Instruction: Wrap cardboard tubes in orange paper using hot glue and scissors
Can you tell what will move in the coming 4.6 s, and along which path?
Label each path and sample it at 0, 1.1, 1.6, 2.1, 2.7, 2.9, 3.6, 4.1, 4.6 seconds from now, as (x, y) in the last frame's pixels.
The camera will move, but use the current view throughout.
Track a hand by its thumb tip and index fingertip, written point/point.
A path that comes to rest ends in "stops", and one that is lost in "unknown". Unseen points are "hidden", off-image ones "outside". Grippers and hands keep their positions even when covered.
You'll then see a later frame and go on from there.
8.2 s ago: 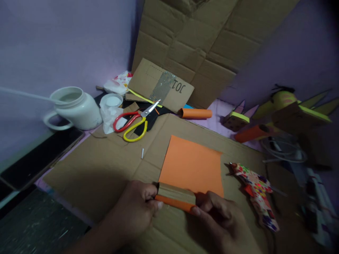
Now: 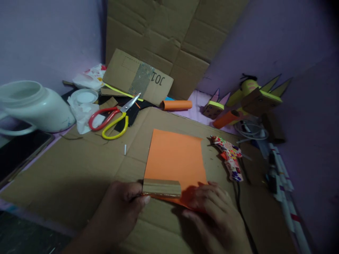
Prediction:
brown cardboard tube: (162, 188) (163, 188) (163, 188) (162, 189) (162, 188) (162, 189) (157, 191) (158, 193) (158, 194)
left hand: (147, 197)/(134, 210) (146, 200)/(143, 210) (146, 201)/(134, 210) (145, 203)/(132, 210) (146, 201)/(131, 208) (146, 200)/(133, 209) (136, 187)/(138, 190) (171, 154)/(176, 144) (170, 154)/(175, 144)
right hand: (185, 209)/(188, 204) (182, 194)/(195, 204) (183, 194)/(196, 205) (182, 194)/(195, 204) (183, 193)/(192, 201) (188, 198)/(188, 191) (162, 197)/(158, 187) (163, 200)/(158, 191) (161, 200)/(157, 193)

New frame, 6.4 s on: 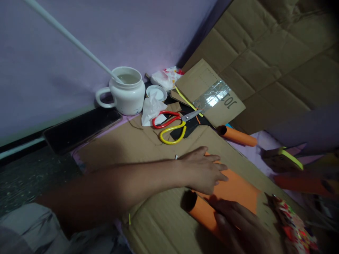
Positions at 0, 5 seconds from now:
orange paper sheet: (231, 192) (226, 198)
left hand: (216, 184)/(226, 182) (194, 209)/(182, 228)

